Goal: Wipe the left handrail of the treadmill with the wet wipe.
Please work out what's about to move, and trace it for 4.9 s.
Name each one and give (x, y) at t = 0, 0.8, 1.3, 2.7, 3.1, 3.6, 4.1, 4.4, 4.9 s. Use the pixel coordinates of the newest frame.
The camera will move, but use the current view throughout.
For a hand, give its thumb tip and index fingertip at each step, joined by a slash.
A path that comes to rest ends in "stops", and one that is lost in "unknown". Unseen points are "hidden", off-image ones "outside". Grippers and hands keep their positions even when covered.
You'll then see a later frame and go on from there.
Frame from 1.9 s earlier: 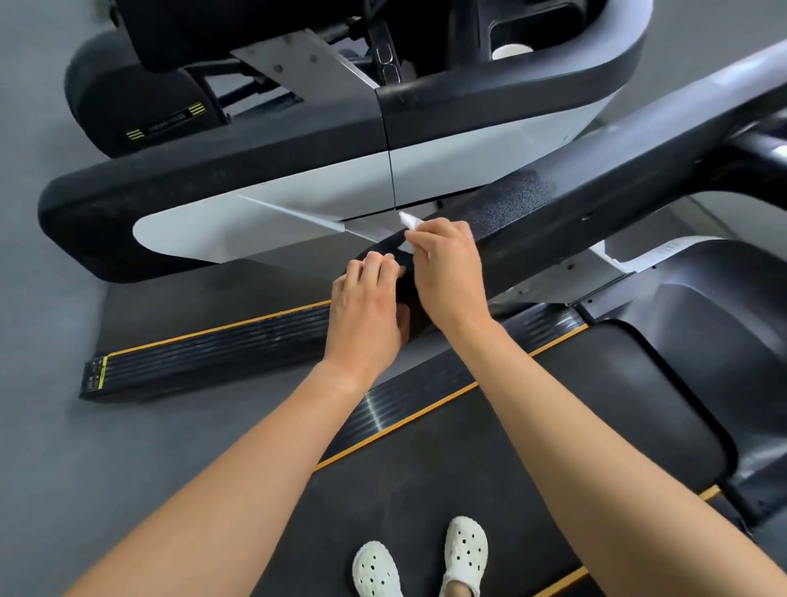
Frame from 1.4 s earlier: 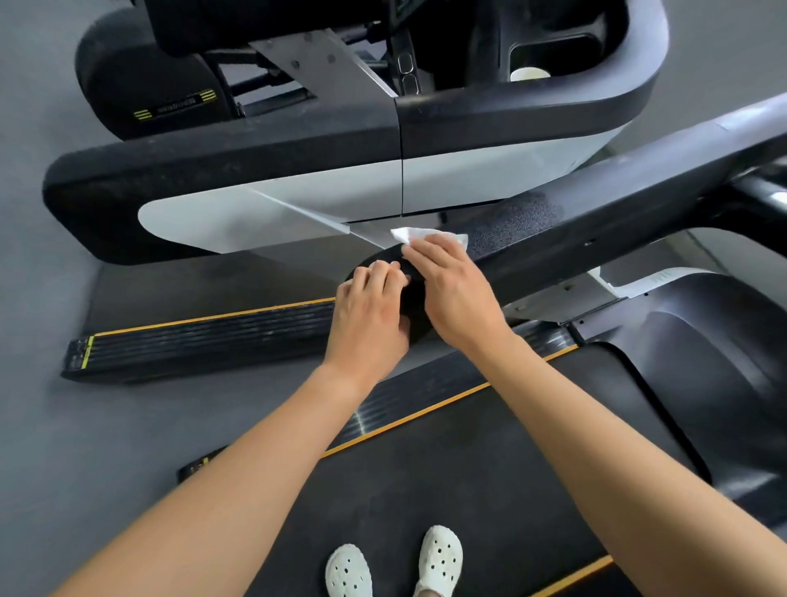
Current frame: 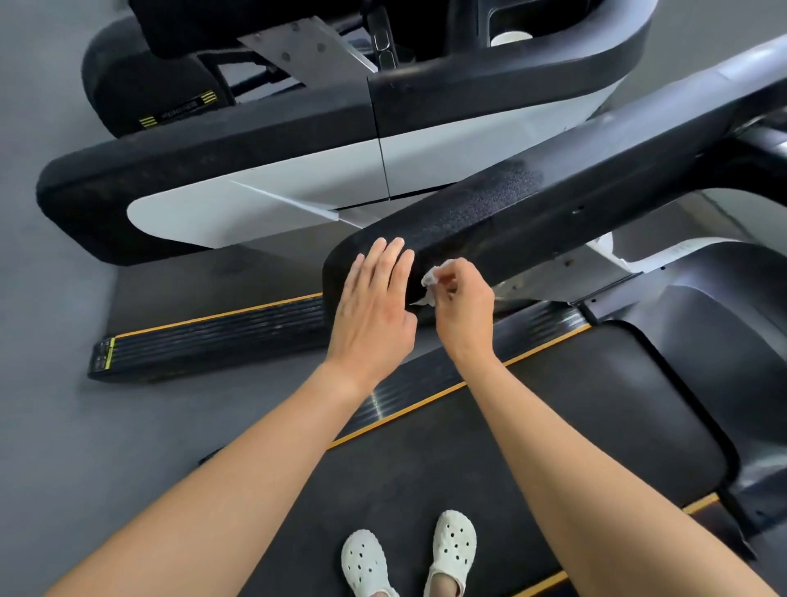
white wet wipe: (432, 282) (445, 278) (419, 313) (460, 286) (476, 270) (474, 264) (465, 261) (460, 284) (432, 321)
left hand: (395, 304)/(402, 249) (386, 315)/(402, 253) (385, 313)/(402, 253) (399, 313)/(411, 247) (422, 293)/(433, 226) (413, 296)/(432, 229) (414, 294)/(433, 229) (408, 299)/(426, 237) (405, 303)/(425, 241)
right hand: (435, 282)/(433, 278) (443, 276)/(445, 274) (428, 305)/(427, 306) (465, 277)/(463, 274) (477, 262)/(476, 264) (479, 256)/(482, 253) (470, 254)/(473, 253) (467, 275)/(471, 271) (440, 312)/(437, 312)

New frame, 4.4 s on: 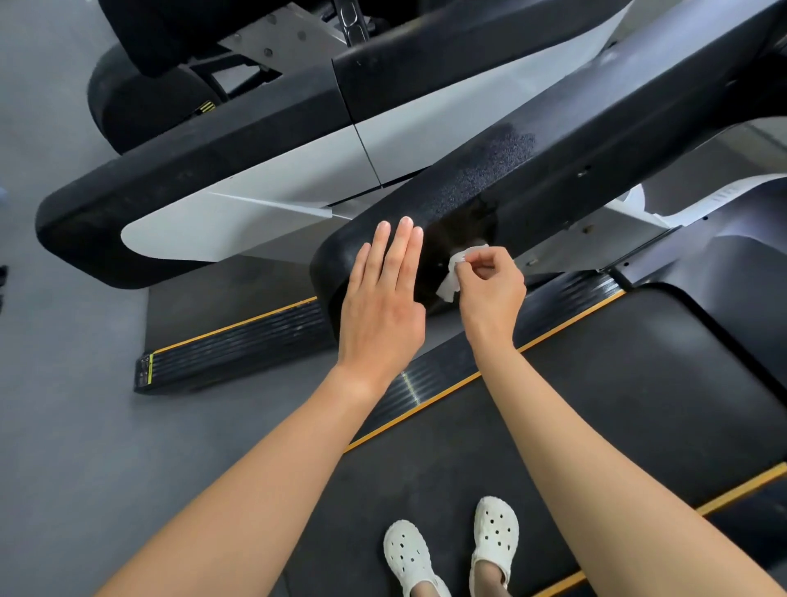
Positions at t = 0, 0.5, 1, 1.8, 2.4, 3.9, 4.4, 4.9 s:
white wet wipe: (456, 272) (437, 312) (436, 308) (482, 258) (480, 276) (498, 216) (495, 205) (498, 196)
left hand: (398, 296)/(407, 227) (397, 301)/(407, 231) (400, 298)/(407, 230) (411, 288)/(408, 234) (428, 270)/(433, 204) (427, 267)/(432, 203) (431, 267)/(433, 204) (439, 262)/(431, 207)
right hand: (463, 261)/(466, 257) (444, 302)/(442, 302) (441, 303)/(440, 304) (494, 254)/(489, 246) (488, 266)/(493, 263) (504, 213)/(506, 209) (494, 208)/(499, 200) (510, 196)/(500, 185)

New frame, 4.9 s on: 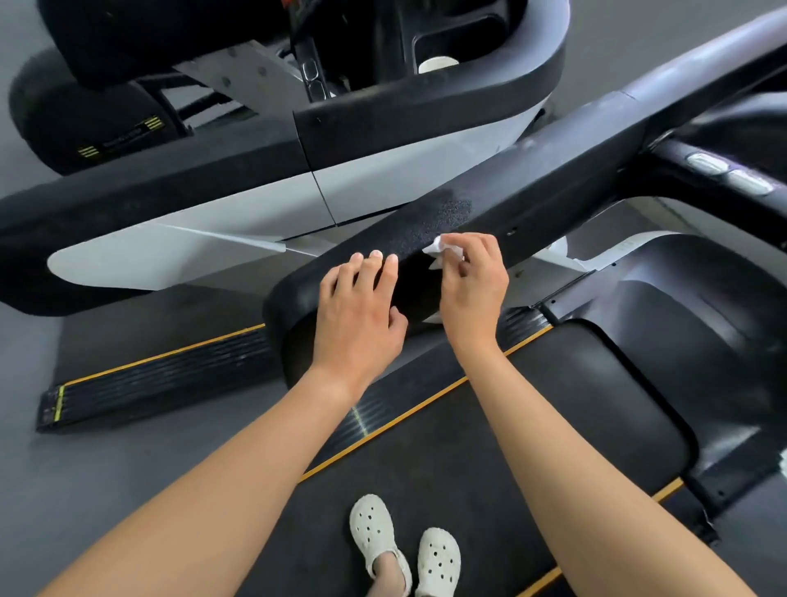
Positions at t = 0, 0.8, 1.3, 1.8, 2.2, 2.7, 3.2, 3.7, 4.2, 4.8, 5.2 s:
white wet wipe: (440, 251) (409, 207) (371, 207) (358, 218) (353, 225) (364, 220) (400, 202) (449, 185) (431, 178) (435, 186) (433, 177)
left hand: (388, 307)/(382, 257) (383, 270)/(379, 259) (359, 276)/(352, 251) (336, 279)/(327, 251) (329, 287)/(323, 254) (323, 283)/(319, 250) (336, 281)/(327, 250) (406, 250)/(395, 203) (412, 242)/(399, 206) (411, 240)/(398, 209) (412, 247)/(398, 219)
right hand: (451, 252)/(442, 242) (408, 224)/(398, 220) (383, 236)/(367, 229) (367, 245)/(349, 238) (355, 250)/(341, 246) (366, 234)/(356, 230) (393, 232)/(390, 236) (446, 225)/(434, 212) (424, 204)/(416, 205) (440, 180)/(438, 191) (448, 203)/(429, 199)

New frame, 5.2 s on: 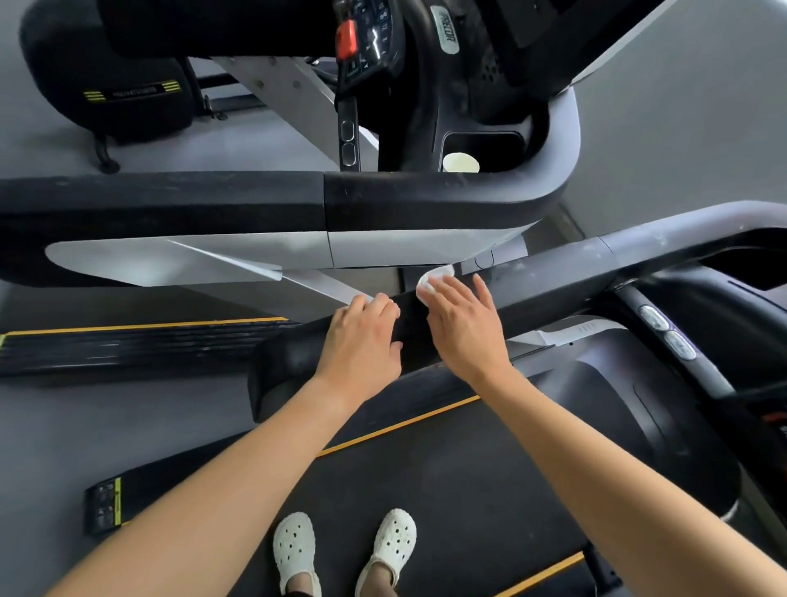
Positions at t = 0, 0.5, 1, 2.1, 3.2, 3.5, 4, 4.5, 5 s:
white wet wipe: (434, 279) (454, 290) (469, 301) (454, 342) (458, 342) (442, 365) (439, 369) stops
left hand: (402, 339)/(396, 309) (403, 343)/(396, 314) (403, 345)/(395, 312) (416, 353)/(419, 309) (408, 380)/(427, 335) (407, 382)/(426, 343) (403, 381)/(423, 348) (404, 379)/(421, 349) (424, 378)/(445, 346)
right hand: (441, 306)/(426, 295) (459, 319)/(441, 300) (473, 326)/(461, 308) (451, 345)/(451, 348) (461, 344)/(457, 344) (446, 362)/(445, 359) (445, 368)/(443, 366) stops

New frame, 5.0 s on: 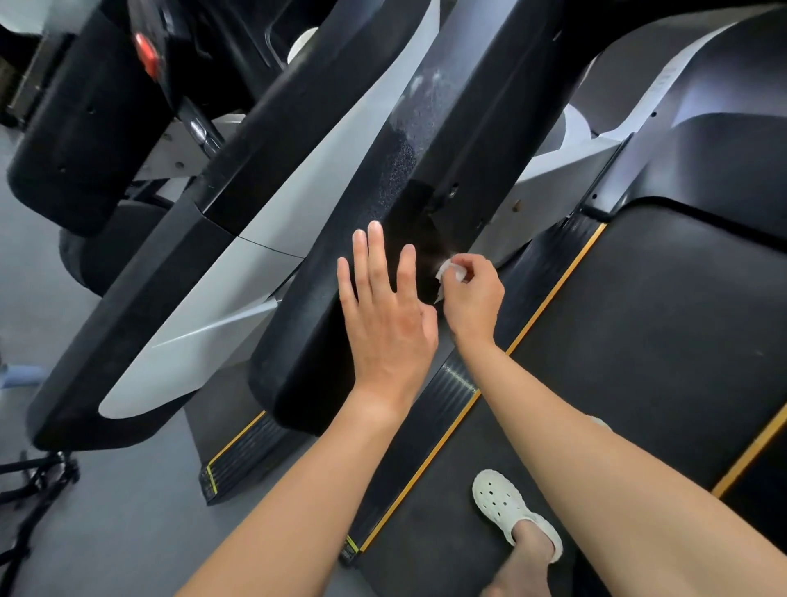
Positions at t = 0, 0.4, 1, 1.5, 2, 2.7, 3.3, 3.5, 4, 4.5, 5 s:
white wet wipe: (449, 275) (451, 279) (441, 232) (423, 217) (456, 222) (474, 231) (471, 232) (452, 206) (432, 175) (436, 180) (428, 181)
left hand: (408, 298)/(402, 247) (411, 285)/(403, 238) (400, 280)/(398, 245) (402, 281)/(398, 248) (418, 272)/(410, 229) (421, 248)/(407, 186) (421, 247)/(405, 185) (421, 247)/(405, 185) (421, 248)/(399, 185) (410, 251)/(394, 185) (407, 250)/(391, 184)
right hand: (454, 267)/(450, 259) (460, 271)/(457, 266) (451, 228)/(450, 221) (436, 211)/(427, 206) (468, 218)/(460, 213) (485, 226)/(483, 217) (487, 224)/(482, 216) (466, 195)/(463, 186) (442, 171)/(435, 161) (447, 174)/(438, 167) (437, 166)/(433, 163)

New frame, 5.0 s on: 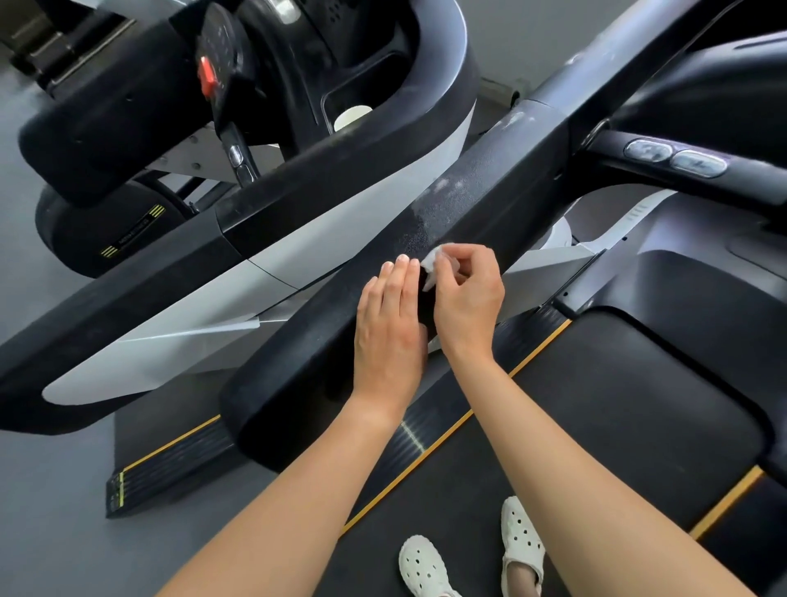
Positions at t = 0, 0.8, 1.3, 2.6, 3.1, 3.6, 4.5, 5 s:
white wet wipe: (434, 265) (448, 265) (462, 293) (481, 288) (488, 268) (485, 250) (464, 242) (484, 249)
left hand: (401, 315)/(403, 259) (418, 316)/(404, 263) (424, 305)/(413, 251) (423, 297)/(415, 251) (434, 286)/(410, 251) (438, 277)/(421, 232) (431, 279)/(419, 234) (442, 281)/(431, 234)
right hand: (444, 255)/(442, 252) (453, 263)/(453, 257) (471, 289)/(469, 285) (492, 282)/(491, 274) (485, 265)/(491, 260) (481, 252)/(484, 248) (468, 250)/(467, 235) (487, 260)/(484, 248)

